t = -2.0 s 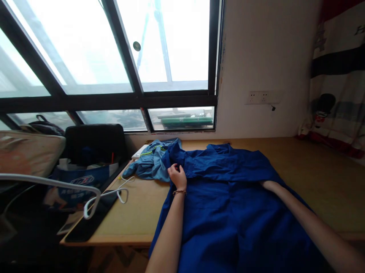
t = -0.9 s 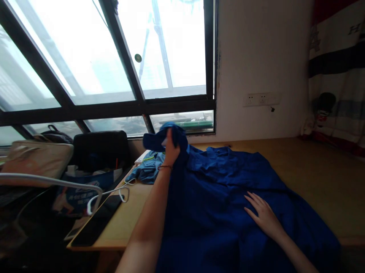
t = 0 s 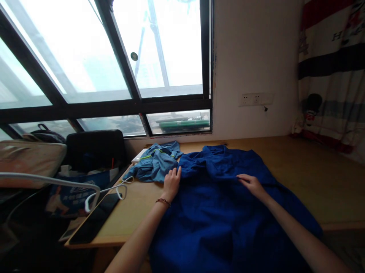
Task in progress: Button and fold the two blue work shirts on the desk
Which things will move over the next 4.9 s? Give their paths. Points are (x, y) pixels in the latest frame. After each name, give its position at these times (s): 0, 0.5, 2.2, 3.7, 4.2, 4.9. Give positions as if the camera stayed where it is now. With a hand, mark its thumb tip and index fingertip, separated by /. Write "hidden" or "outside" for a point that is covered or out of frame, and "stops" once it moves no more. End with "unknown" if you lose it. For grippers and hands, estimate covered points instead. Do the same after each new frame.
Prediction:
dark blue work shirt: (225, 201) (223, 201) (222, 198) (227, 177) (228, 201) (229, 186)
left hand: (176, 177)/(182, 168) (184, 186)/(192, 177) (219, 196)/(217, 189) unknown
right hand: (243, 179)/(242, 179) (261, 171)/(262, 170) (246, 163)/(246, 157) (262, 118)/(265, 118) unknown

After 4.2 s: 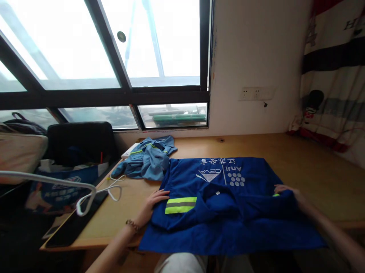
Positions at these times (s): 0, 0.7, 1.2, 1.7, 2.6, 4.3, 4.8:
dark blue work shirt: (222, 201) (228, 202) (233, 203) (234, 209) (258, 209) (284, 173) (294, 184)
left hand: (163, 203)/(169, 196) (178, 191)/(187, 186) (164, 211)/(181, 202) (168, 228)/(186, 213) (193, 176)/(193, 166) (200, 189)/(200, 179) (193, 183)/(191, 171)

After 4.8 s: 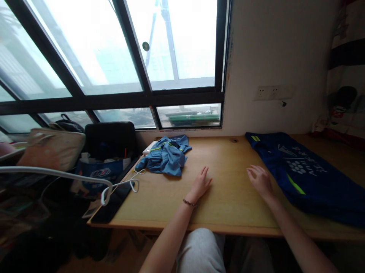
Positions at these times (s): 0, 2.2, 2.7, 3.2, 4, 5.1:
light blue work shirt: (167, 155) (230, 175) (220, 164) (243, 190) (236, 183) (230, 175)
left hand: (210, 179)/(208, 168) (221, 231)/(215, 221) (155, 170)/(156, 175) (209, 203)/(209, 204) (204, 171)/(202, 164) (190, 162)/(189, 162)
right hand: (250, 172)/(248, 170) (250, 182)/(250, 175) unknown

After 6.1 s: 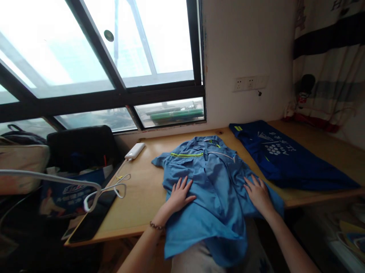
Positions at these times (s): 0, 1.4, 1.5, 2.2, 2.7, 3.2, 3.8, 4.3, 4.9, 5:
light blue work shirt: (210, 190) (201, 193) (202, 192) (201, 186) (201, 187) (202, 185) (201, 188) stops
left hand: (194, 196)/(192, 180) (178, 190)/(182, 185) (188, 169)/(190, 167) (198, 163)/(200, 158) (198, 157)/(198, 155) (198, 157)/(199, 155) (196, 157)/(197, 155) (196, 157)/(198, 155) (198, 157)/(199, 158) (199, 158)/(199, 158)
right hand: (245, 186)/(245, 178) (223, 164)/(226, 169) (217, 157)/(218, 160) (203, 161)/(199, 155) (202, 158)/(201, 156) (206, 159)/(206, 158) (204, 154)/(204, 152) (202, 156)/(200, 154) (200, 157)/(200, 157) (200, 159)/(200, 158)

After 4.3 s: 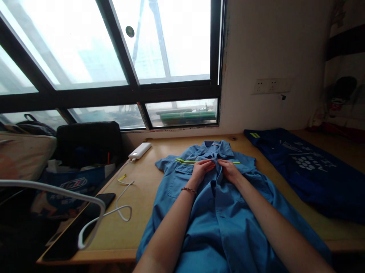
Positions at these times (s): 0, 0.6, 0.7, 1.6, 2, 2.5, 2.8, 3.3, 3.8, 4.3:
left hand: (211, 163)/(213, 160) (213, 163)/(214, 163) (214, 164)/(214, 164) (208, 162)/(205, 160) (209, 162)/(207, 157) (211, 163)/(208, 148) (211, 159)/(210, 149) (209, 173)/(209, 172) (215, 169)/(213, 171) (213, 167)/(212, 171)
right hand: (218, 161)/(216, 160) (216, 163)/(215, 163) (215, 165)/(215, 164) (213, 169)/(209, 159) (215, 166)/(213, 158) (213, 179)/(213, 173) unknown

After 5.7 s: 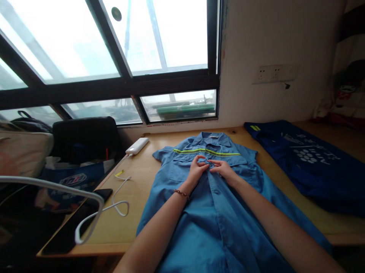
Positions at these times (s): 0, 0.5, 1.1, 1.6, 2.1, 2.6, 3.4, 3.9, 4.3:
light blue work shirt: (216, 197) (215, 197) (214, 187) (214, 190) stops
left hand: (211, 166)/(206, 159) (210, 162)/(210, 158) (208, 157)/(208, 149) (207, 169)/(209, 161) (211, 175)/(207, 175) (215, 172)/(211, 173) (211, 171)/(207, 169) (208, 173)/(201, 167) (208, 173)/(202, 166)
right hand: (211, 171)/(208, 161) (212, 185)/(214, 178) (221, 170)/(215, 169) (221, 167)/(216, 166) (225, 169)/(217, 167) (219, 170)/(215, 174) (213, 177)/(212, 172) (211, 176)/(210, 170) (211, 175)/(207, 168)

